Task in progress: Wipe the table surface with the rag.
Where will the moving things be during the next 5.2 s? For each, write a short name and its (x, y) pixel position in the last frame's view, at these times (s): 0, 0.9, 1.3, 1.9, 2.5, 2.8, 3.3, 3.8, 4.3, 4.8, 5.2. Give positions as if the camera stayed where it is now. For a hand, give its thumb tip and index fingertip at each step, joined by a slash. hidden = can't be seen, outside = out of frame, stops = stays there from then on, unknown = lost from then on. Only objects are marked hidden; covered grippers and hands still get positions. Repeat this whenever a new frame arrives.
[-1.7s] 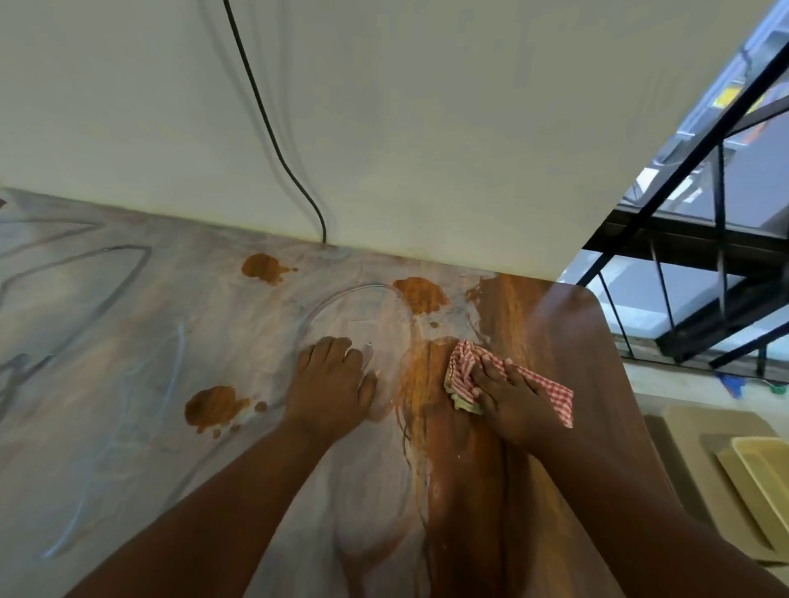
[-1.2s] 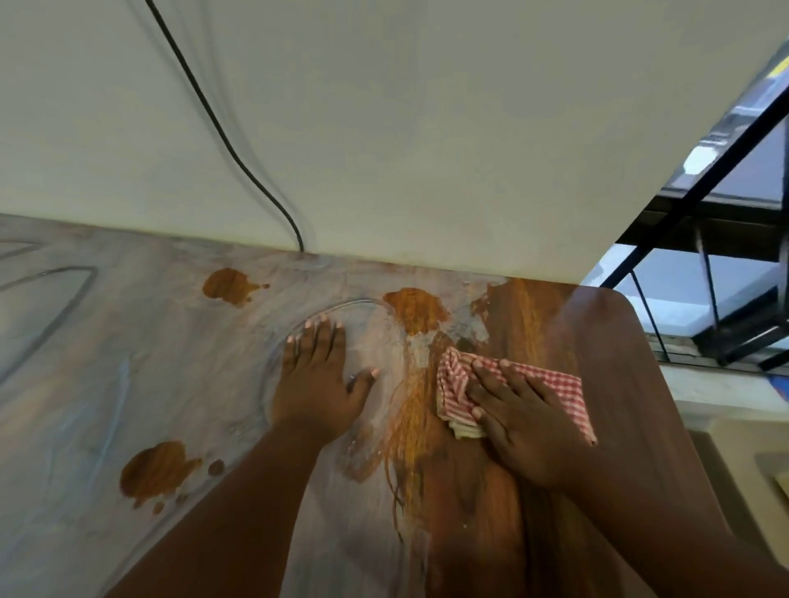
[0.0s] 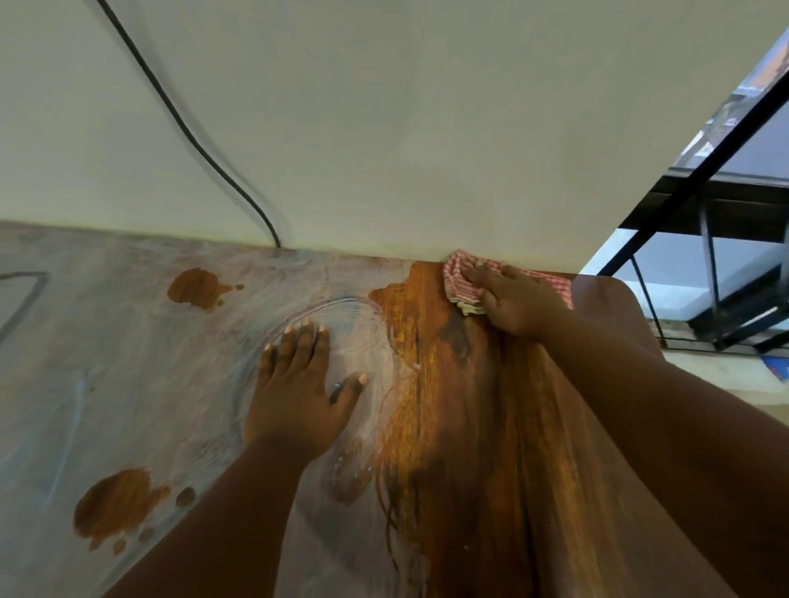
red and white checkered rag: (503, 285) (383, 285) (358, 277) (371, 282) (371, 333) (411, 345) (398, 449) (395, 539) (352, 560) outside outside
left hand: (360, 371)/(319, 320) (361, 370)/(315, 318) (357, 368)/(314, 319) (358, 369)/(303, 316) (381, 400)/(304, 319) (272, 442)/(187, 369) (288, 497)/(215, 428) (283, 503)/(222, 429) (247, 518)/(208, 440) outside/(189, 592) outside
right hand: (480, 289)/(466, 264) (345, 294)/(335, 265) (318, 285)/(314, 256) (337, 296)/(327, 269) (324, 352)/(310, 316) (370, 355)/(363, 318) (362, 470)/(343, 418) (355, 583)/(325, 524) outside/(274, 525) outside outside

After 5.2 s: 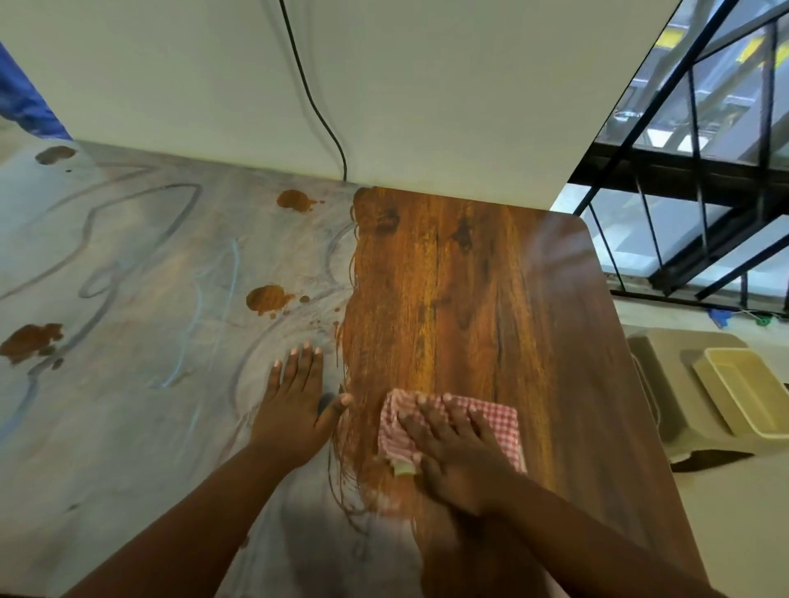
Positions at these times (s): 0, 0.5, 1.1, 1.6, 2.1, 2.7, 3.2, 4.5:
red and white checkered rag: (449, 433) (469, 545) outside (379, 555) (384, 571) (380, 558) (253, 555) (214, 541)
left hand: (342, 396)/(311, 346) (355, 465)/(321, 398) (345, 508)/(318, 441) (262, 470)/(255, 406) (229, 449)/(232, 382) (233, 433)/(237, 380) stops
right hand: (417, 451)/(405, 404) (441, 586)/(412, 530) outside (323, 572)/(328, 509) (340, 580)/(346, 521) (339, 588)/(342, 523) outside/(192, 547) (135, 597)/(142, 568)

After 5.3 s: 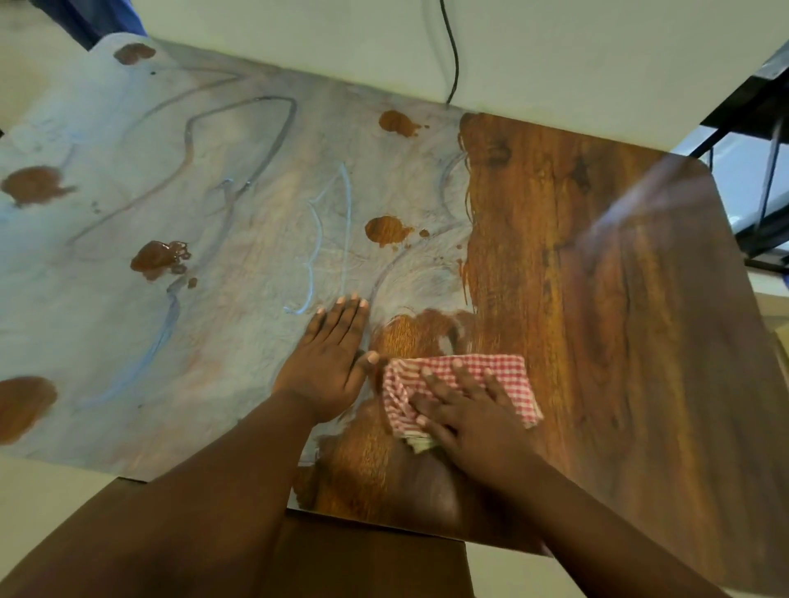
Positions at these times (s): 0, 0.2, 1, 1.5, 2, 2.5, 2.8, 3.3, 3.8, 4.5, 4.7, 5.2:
red and white checkered rag: (459, 396) (501, 317) (437, 270) (478, 251) (490, 235) (464, 229) (461, 177) (461, 151) (491, 162) (432, 144) (457, 142) (433, 116)
left hand: (373, 350)/(361, 300) (378, 352)/(356, 298) (377, 350)/(349, 294) (372, 339)/(334, 292) (384, 216)/(343, 187) (389, 213)/(343, 179) (389, 211)/(344, 181) (390, 212)/(345, 178) (388, 150)/(357, 123) (374, 132)/(352, 115) stops
right hand: (424, 417)/(409, 386) (464, 322)/(454, 298) (403, 289)/(387, 271) (444, 268)/(428, 250) (468, 254)/(451, 236) (445, 249)/(421, 241) (424, 182)/(417, 168) (429, 156)/(421, 141) (460, 168)/(453, 152) (402, 153)/(391, 138) (433, 148)/(420, 135) (405, 114)/(400, 97)

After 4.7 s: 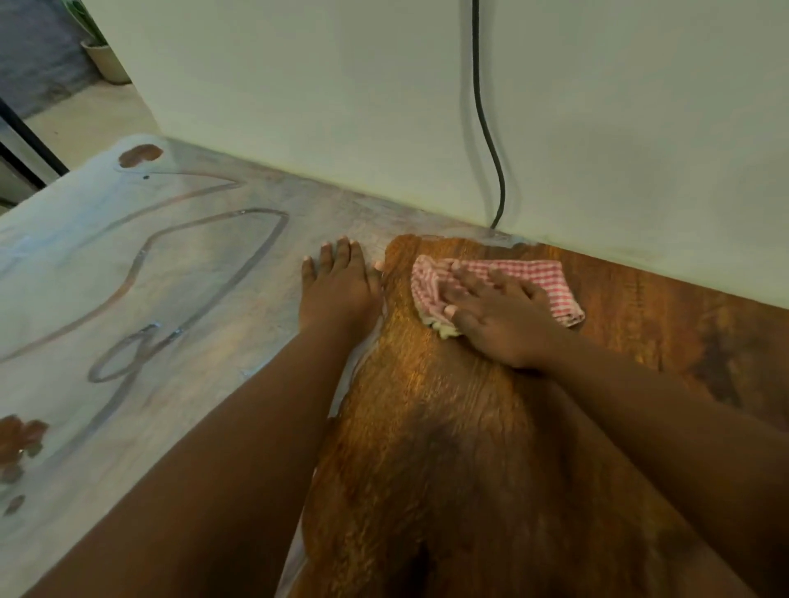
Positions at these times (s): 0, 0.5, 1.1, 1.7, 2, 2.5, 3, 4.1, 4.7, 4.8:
red and white checkered rag: (493, 293) (467, 245) (535, 273) (413, 229) (409, 220) (422, 238) (402, 318) (359, 425) (337, 594) (316, 530)
left hand: (372, 263)/(350, 238) (373, 263)/(350, 237) (374, 263)/(349, 238) (369, 259)/(340, 229) (366, 256)/(330, 224) (326, 247)/(289, 219) (229, 351)/(221, 306) (222, 351)/(230, 309) (224, 358)/(232, 317) (229, 355)/(236, 316)
right hand: (451, 302)/(440, 274) (424, 241)/(424, 215) (476, 259)/(486, 231) (375, 240)/(365, 217) (364, 225)/(364, 200) (383, 252)/(380, 227) (355, 336)/(350, 297) (303, 443)/(291, 393) (269, 586)/(292, 507) (246, 517)/(276, 450)

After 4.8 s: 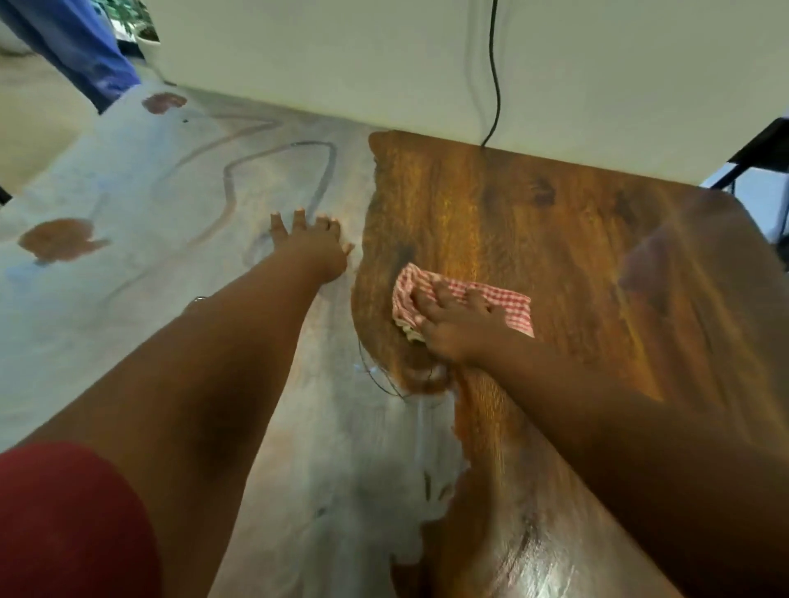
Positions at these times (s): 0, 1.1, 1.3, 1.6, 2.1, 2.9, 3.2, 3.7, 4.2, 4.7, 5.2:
red and white checkered rag: (460, 308) (476, 472) (430, 498) (502, 546) (438, 568) (371, 567) (295, 558) (297, 525) (298, 485) (315, 455) (276, 526)
left hand: (346, 239)/(331, 217) (337, 375)/(312, 325) (339, 400)/(311, 349) (337, 453)/(309, 388) (338, 443)/(341, 379) (197, 384)/(214, 340) (119, 367)/(121, 314) (124, 368)/(126, 318) (114, 366)/(127, 318) stops
right hand: (415, 313)/(412, 281) (431, 504)/(409, 453) (376, 556)/(352, 487) outside/(426, 545) outside/(359, 592) outside/(298, 554) (234, 594)/(211, 539) (245, 572)/(222, 504) (230, 519)/(238, 449) (243, 474)/(264, 420) (234, 570)/(198, 532)

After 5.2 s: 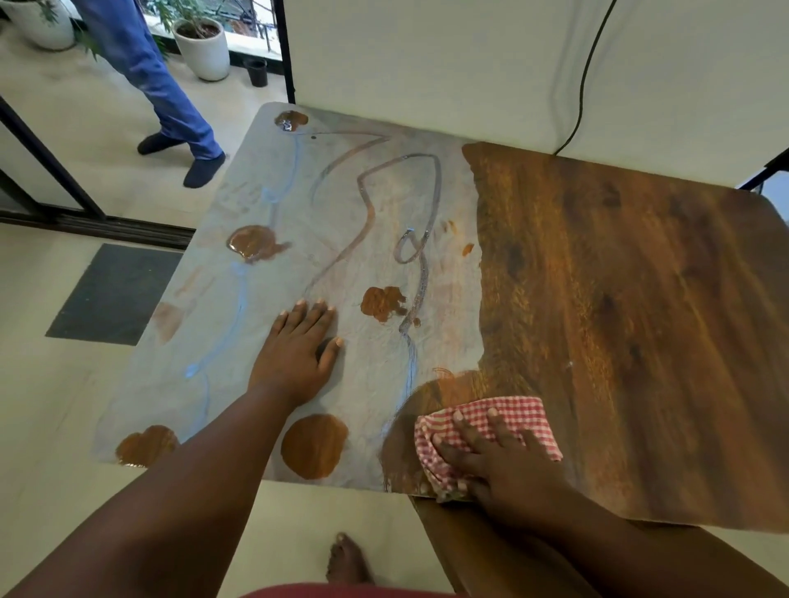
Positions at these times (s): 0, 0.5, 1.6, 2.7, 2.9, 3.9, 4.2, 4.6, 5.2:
red and white checkered rag: (486, 444) (465, 445) (464, 401) (480, 320) (444, 332) (471, 291) (479, 314) (452, 301) (455, 257)
left hand: (336, 336)/(329, 302) (335, 337)/(328, 303) (338, 339)/(329, 304) (376, 268)/(370, 238) (372, 260)/(365, 231) (392, 235)/(381, 213) (395, 212)/(387, 188) (399, 210)/(390, 185) (394, 208)/(391, 180)
right hand: (454, 475)/(436, 448) (421, 461)/(410, 421) (433, 396)/(427, 388) (446, 314)/(444, 299) (408, 348)/(406, 324) (434, 292)/(439, 274) (455, 324)/(449, 307) (418, 315)/(417, 298) (425, 268)/(422, 255)

